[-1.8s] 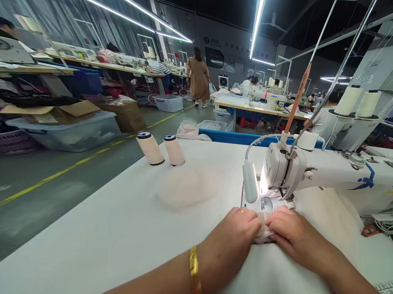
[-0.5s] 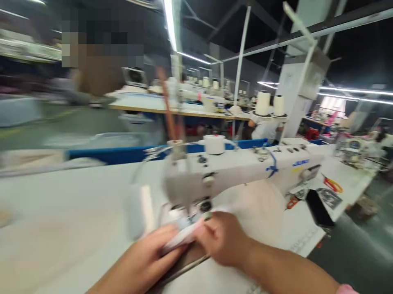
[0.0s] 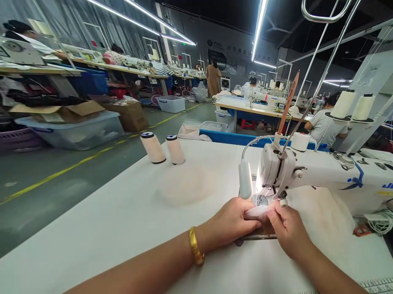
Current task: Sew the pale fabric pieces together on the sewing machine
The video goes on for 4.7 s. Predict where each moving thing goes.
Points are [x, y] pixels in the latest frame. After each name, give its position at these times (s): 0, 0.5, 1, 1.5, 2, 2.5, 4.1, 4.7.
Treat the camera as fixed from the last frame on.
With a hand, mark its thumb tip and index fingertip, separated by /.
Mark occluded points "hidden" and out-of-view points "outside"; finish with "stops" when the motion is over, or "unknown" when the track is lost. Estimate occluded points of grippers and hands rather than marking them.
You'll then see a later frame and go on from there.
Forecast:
pale sheer fabric piece: [259, 212] [259, 224] [259, 219] [259, 209] [257, 221] [259, 215] [260, 206] [258, 219]
left hand: [257, 225]/[248, 228] [255, 232]/[246, 249] [247, 223]/[247, 234] [252, 207]/[259, 217] [245, 228]/[251, 240] [245, 220]/[246, 229] [250, 208]/[248, 215] [250, 221]/[244, 229]
right hand: [269, 209]/[269, 223] [263, 230]/[269, 242] [266, 222]/[265, 233] [269, 210]/[262, 213] [270, 227]/[266, 240] [275, 222]/[269, 232] [276, 219]/[260, 213] [271, 225]/[264, 234]

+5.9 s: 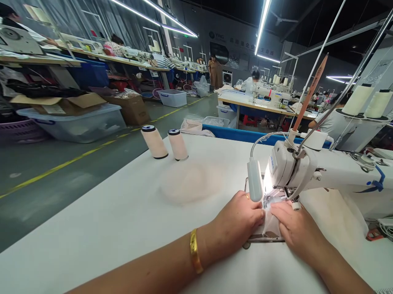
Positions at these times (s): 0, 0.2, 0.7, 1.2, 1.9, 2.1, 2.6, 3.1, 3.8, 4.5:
pale sheer fabric piece: [269, 219] [265, 223] [271, 211] [272, 210] [268, 217] [268, 213] [266, 211] [267, 204] [250, 219] [255, 225]
left hand: [259, 215]/[258, 225] [250, 222]/[256, 229] [268, 225]/[264, 220] [259, 222]/[260, 237] [259, 225]/[256, 239] [257, 223]/[259, 235] [253, 223]/[255, 232] [259, 208]/[262, 214] [249, 212]/[246, 217] [238, 218]/[246, 217]
right hand: [287, 221]/[270, 218] [276, 236]/[263, 227] [274, 216]/[272, 226] [274, 230]/[273, 241] [276, 222]/[277, 235] [276, 219]/[269, 229] [277, 221]/[267, 231] [281, 217]/[266, 209] [262, 236]/[244, 227] [263, 248]/[263, 257]

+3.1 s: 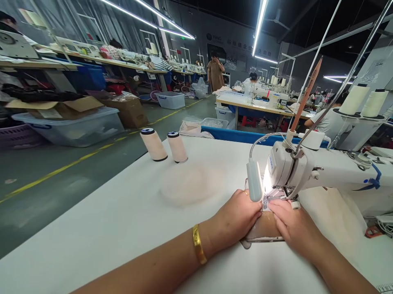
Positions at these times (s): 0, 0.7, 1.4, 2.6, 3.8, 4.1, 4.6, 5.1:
pale sheer fabric piece: [267, 204] [250, 219] [255, 225] [261, 234] [264, 233] [264, 234] [264, 234] [263, 237]
left hand: [259, 208]/[262, 214] [249, 212]/[246, 217] [238, 219]/[246, 217] [265, 224]/[267, 232] [263, 220]/[256, 236] [263, 221]/[258, 235] [272, 223]/[265, 226] [263, 222]/[256, 229]
right hand: [281, 216]/[266, 209] [262, 236]/[245, 227] [264, 247]/[264, 256] [268, 222]/[266, 224] [267, 223]/[268, 225] [267, 222]/[268, 227] [270, 216]/[270, 226] [269, 218]/[270, 227]

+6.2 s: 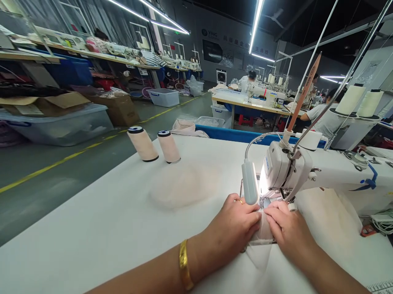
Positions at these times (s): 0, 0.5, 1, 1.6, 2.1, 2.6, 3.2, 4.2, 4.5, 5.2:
pale sheer fabric piece: [262, 232] [262, 231] [261, 224] [261, 217] [262, 228] [262, 224] [263, 215] [265, 219] [264, 223] [265, 218]
left hand: [257, 218]/[260, 226] [256, 218]/[254, 224] [251, 225]/[252, 234] [255, 216]/[258, 229] [249, 233]/[254, 246] [246, 230]/[250, 241] [250, 217]/[251, 228] [266, 244]/[243, 234] [264, 246]/[255, 235] [261, 237]/[256, 239]
right hand: [272, 215]/[263, 216] [273, 214]/[263, 213] [268, 229]/[269, 241] [273, 217]/[272, 229] [279, 235]/[272, 243] [279, 227]/[269, 235] [281, 224]/[267, 224] [288, 207]/[284, 215] [275, 228]/[262, 229] [279, 227]/[267, 231]

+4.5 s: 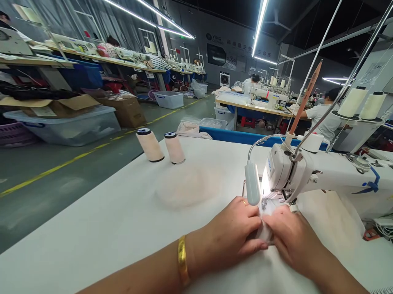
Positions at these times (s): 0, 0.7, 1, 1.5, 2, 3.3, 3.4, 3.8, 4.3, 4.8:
pale sheer fabric piece: [266, 224] [267, 219] [267, 219] [269, 218] [268, 211] [265, 200] [264, 201] [230, 230] outside [184, 213]
left hand: [266, 247]/[257, 236] [263, 237]/[258, 240] [264, 237]/[258, 239] [262, 236]/[257, 238] [257, 224]/[256, 228] [264, 176]/[261, 173] [261, 177]/[258, 176] [222, 201]/[221, 188] outside [155, 193]/[170, 185]
right hand: [277, 229]/[264, 230] [281, 229]/[269, 232] [281, 228]/[269, 230] [283, 225]/[273, 230] [281, 225]/[267, 229] [283, 222]/[263, 211] [283, 221]/[264, 211] [255, 247]/[235, 243] outside/[193, 290] [169, 202]/[173, 207]

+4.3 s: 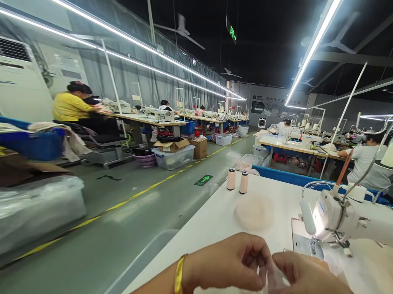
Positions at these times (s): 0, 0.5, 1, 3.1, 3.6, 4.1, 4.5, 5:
pale sheer fabric piece: [273, 279] [267, 226] [268, 233] [323, 290] [319, 277] [315, 264] [317, 272] [324, 273]
left hand: [261, 292]/[269, 275] [254, 208]/[255, 206] [252, 209]/[254, 204] [315, 292]/[305, 276] unknown
right hand: outside/[274, 288] [263, 215]/[257, 221] [266, 234]/[270, 232] outside/[320, 279] unknown

